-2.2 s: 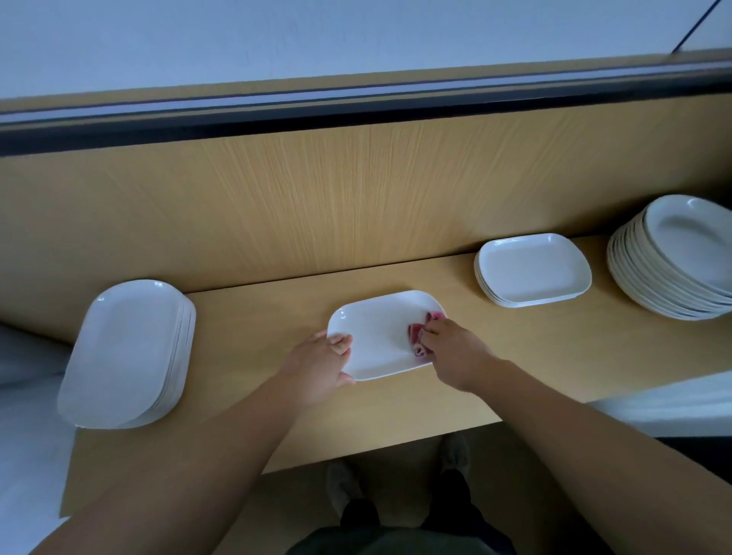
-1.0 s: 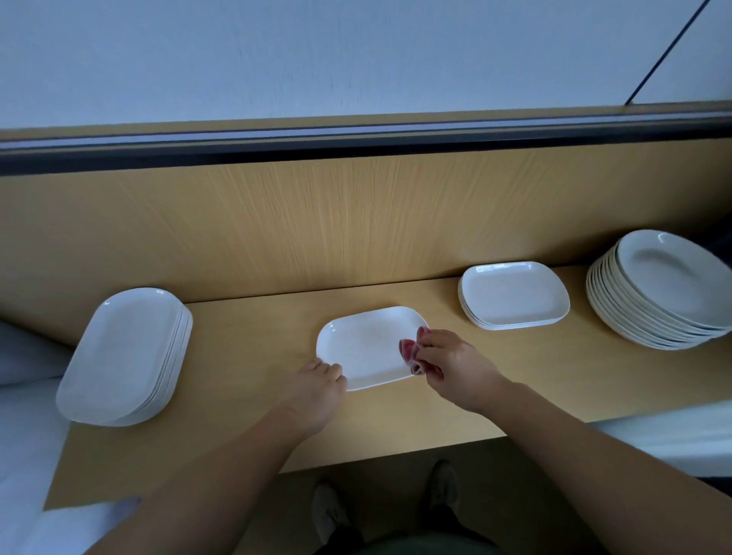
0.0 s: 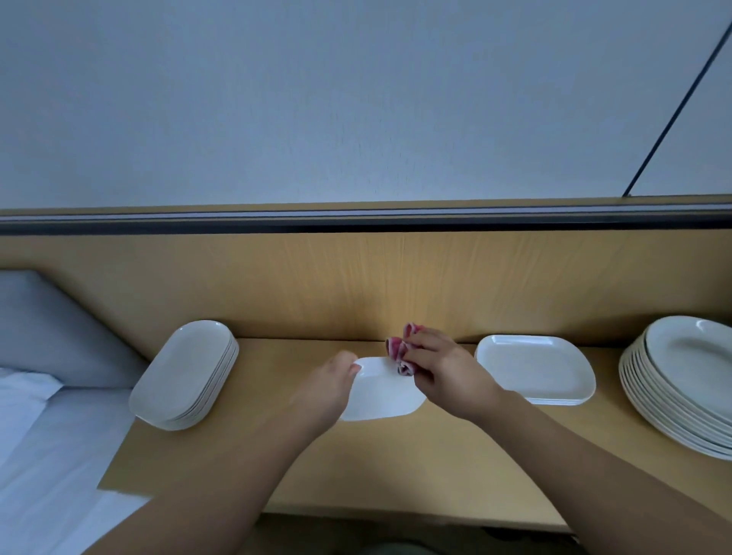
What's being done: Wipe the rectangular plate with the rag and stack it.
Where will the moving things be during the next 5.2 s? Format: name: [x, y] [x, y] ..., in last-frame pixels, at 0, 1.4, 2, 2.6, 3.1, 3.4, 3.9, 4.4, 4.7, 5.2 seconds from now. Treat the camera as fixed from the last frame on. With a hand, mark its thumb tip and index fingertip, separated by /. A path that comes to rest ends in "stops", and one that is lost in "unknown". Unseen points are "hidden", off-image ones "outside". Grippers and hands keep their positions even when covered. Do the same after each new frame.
pink rag: [401, 349] [394, 368] [417, 398] [416, 396] [396, 412] [367, 434] [367, 407] [402, 391] [358, 393] [365, 385]
white rectangular plate: [383, 388] [374, 394] [372, 399] [370, 404] [369, 395] [366, 394] [370, 395] [371, 395] [376, 394] [378, 396]
left hand: [356, 361]/[353, 369] [342, 381]/[339, 370] [338, 389]/[334, 374] [340, 429]/[335, 380] [346, 427]/[332, 382] [349, 425]/[341, 390] [354, 424]/[342, 388] stops
right hand: [416, 359]/[408, 368] [407, 376]/[388, 352] [421, 407]/[414, 379] [422, 405]/[411, 381] [392, 426]/[396, 406] [377, 447]/[366, 429] [380, 447]/[355, 407] [426, 400]/[395, 378] [381, 413]/[350, 388] [379, 402]/[357, 369]

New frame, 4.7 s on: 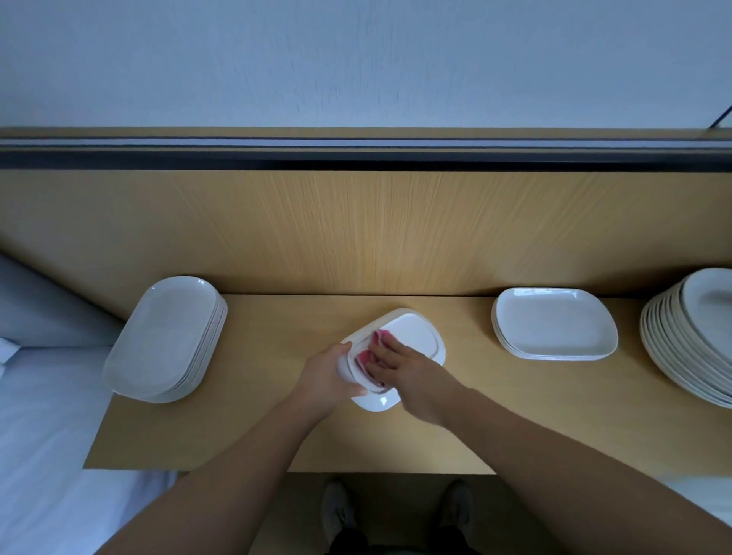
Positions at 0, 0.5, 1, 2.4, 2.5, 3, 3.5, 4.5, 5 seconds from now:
pink rag: [372, 356] [377, 345] [421, 337] [382, 321] [367, 318] [273, 319] [259, 322] [548, 346] [608, 350]
white rectangular plate: [392, 357] [394, 358] [393, 359] [285, 330] [261, 327] [180, 334] [181, 333] [163, 331] [163, 331]
left hand: [370, 394]/[352, 348] [370, 390]/[351, 346] [373, 392]/[355, 342] [273, 386]/[276, 384] [246, 388]/[249, 387] [153, 390]/[162, 384] [160, 388]/[174, 382] [431, 331]/[428, 332] [506, 314]/[491, 312]
right hand: [398, 376]/[363, 351] [393, 363]/[367, 328] [439, 347]/[414, 319] [406, 334]/[379, 322] [392, 331]/[365, 320] [301, 330]/[277, 326] [284, 334]/[262, 332] [563, 369]/[538, 341] [629, 379]/[607, 353]

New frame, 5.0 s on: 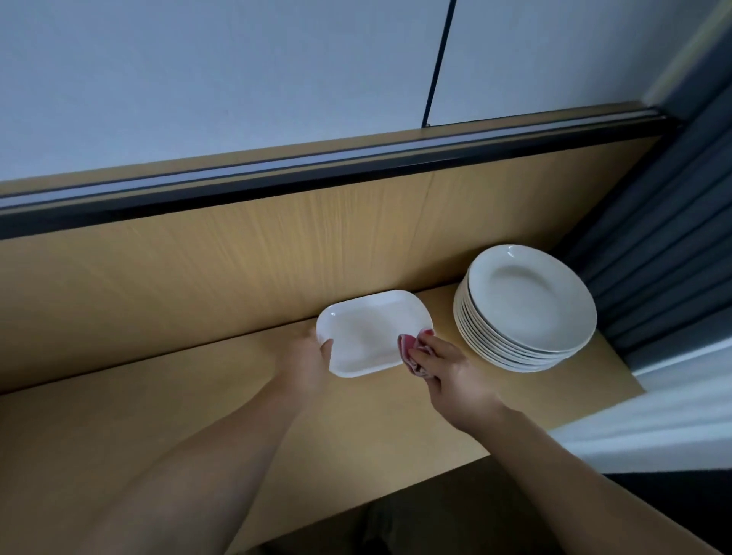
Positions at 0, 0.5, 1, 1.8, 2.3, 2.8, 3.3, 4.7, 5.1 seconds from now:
pink rag: [413, 352] [418, 343] [394, 335] [268, 376] [257, 388] [247, 390] [246, 390] [194, 445] [213, 445]
white rectangular plate: [375, 332] [370, 332] [343, 342] [245, 412] [246, 414] [246, 417] [253, 416] [253, 411] [254, 409]
left hand: [325, 336]/[316, 335] [316, 341]/[311, 339] [277, 347]/[283, 345] [151, 437]/[158, 433] [155, 436]/[159, 439] [178, 479]/[162, 408] [178, 481]/[162, 407] [177, 476]/[169, 404] [179, 470]/[179, 411]
right hand: [433, 377]/[412, 356] [439, 365]/[416, 347] [415, 356]/[390, 338] [294, 399]/[265, 387] [277, 400]/[266, 400] [240, 416]/[244, 367] [240, 422]/[246, 368] [203, 472]/[175, 457] [213, 472]/[198, 457]

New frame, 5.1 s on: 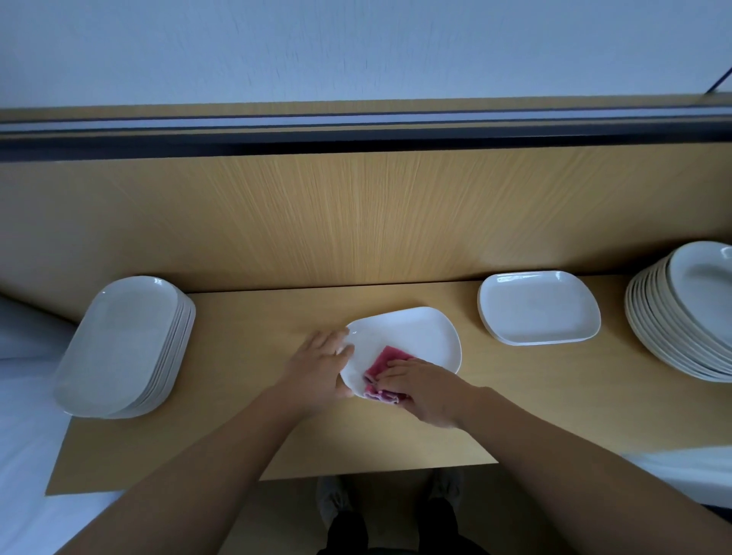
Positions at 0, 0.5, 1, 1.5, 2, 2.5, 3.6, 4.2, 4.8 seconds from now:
pink rag: [388, 372] [421, 370] [429, 338] [442, 358] [447, 358] [457, 334] [430, 309] [372, 308] [366, 316]
white rectangular plate: [400, 351] [401, 352] [398, 351] [398, 352] [399, 351] [402, 335] [397, 346] [388, 350] [392, 348]
left hand: [359, 385]/[355, 336] [358, 386]/[358, 348] [359, 387]/[357, 349] [358, 388]/[355, 350] [355, 424]/[361, 382] [371, 374]/[382, 360] [361, 316]/[361, 309] [354, 340]/[352, 314] [353, 343]/[350, 321]
right hand: [390, 394]/[372, 379] [433, 386]/[418, 385] [452, 353]/[420, 334] [457, 370]/[443, 372] [463, 365]/[445, 357] [483, 341]/[455, 330] [457, 318]/[423, 301] [400, 320]/[367, 305] [368, 338]/[350, 308]

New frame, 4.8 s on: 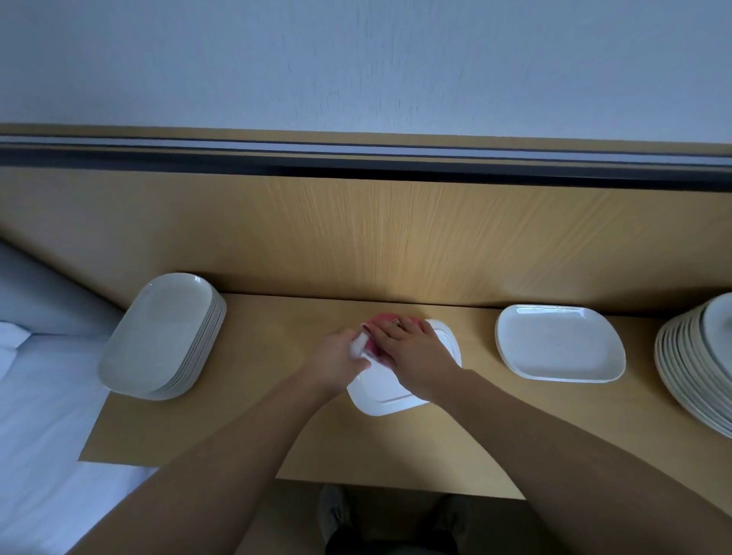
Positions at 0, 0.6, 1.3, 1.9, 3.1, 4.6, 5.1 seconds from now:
pink rag: [381, 333] [426, 349] [446, 376] [447, 375] [414, 388] [443, 371] [455, 367]
white rectangular plate: [403, 367] [404, 376] [400, 382] [400, 384] [405, 374] [415, 374] [433, 392]
left hand: [365, 357]/[365, 336] [366, 361]/[377, 334] [377, 388]/[369, 343] [365, 415]/[361, 355] [381, 411]/[365, 356] [390, 410]/[376, 352] [395, 391]/[384, 362]
right hand: [381, 355]/[367, 324] [425, 344]/[419, 337] [444, 366]/[436, 343] [435, 383]/[427, 364] [417, 443]/[397, 397] [439, 392]/[429, 373] [465, 372]/[436, 350]

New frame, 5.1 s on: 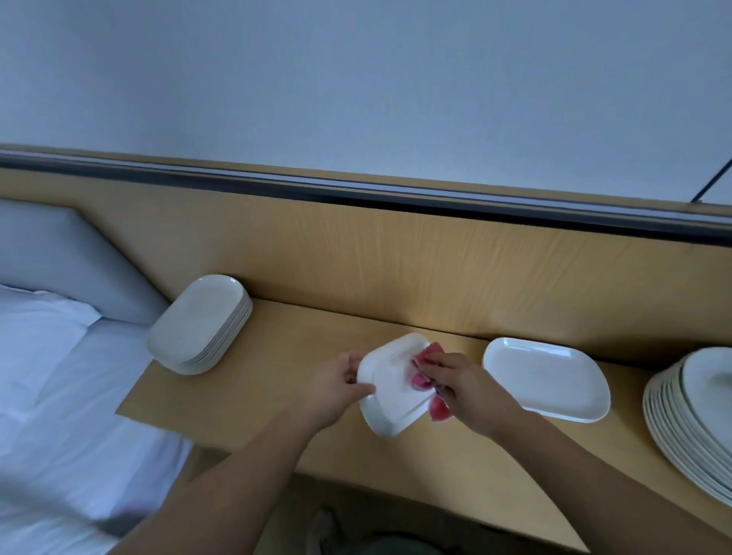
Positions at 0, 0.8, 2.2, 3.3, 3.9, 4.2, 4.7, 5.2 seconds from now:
pink rag: [430, 377] [371, 350] [263, 353] [547, 424] [590, 415] [589, 418] [556, 394] [443, 378]
white rectangular plate: [398, 383] [269, 340] [178, 320] [220, 311] stops
white rectangular plate: [547, 379] [547, 379] [547, 379] [547, 379] [537, 377] [534, 376] [481, 374] [395, 391]
left hand: [372, 386]/[368, 362] [253, 367]/[257, 362] [175, 364]/[188, 352] [459, 366]/[451, 371] [487, 361]/[476, 372] [481, 354]/[476, 366] [427, 352]/[427, 367] [346, 371]/[346, 384]
right hand: [439, 383]/[416, 359] [386, 349]/[354, 334] [274, 356]/[251, 339] [558, 432]/[535, 404] [605, 425]/[575, 394] [605, 429]/[576, 397] [571, 405]/[551, 369] [456, 385]/[435, 359]

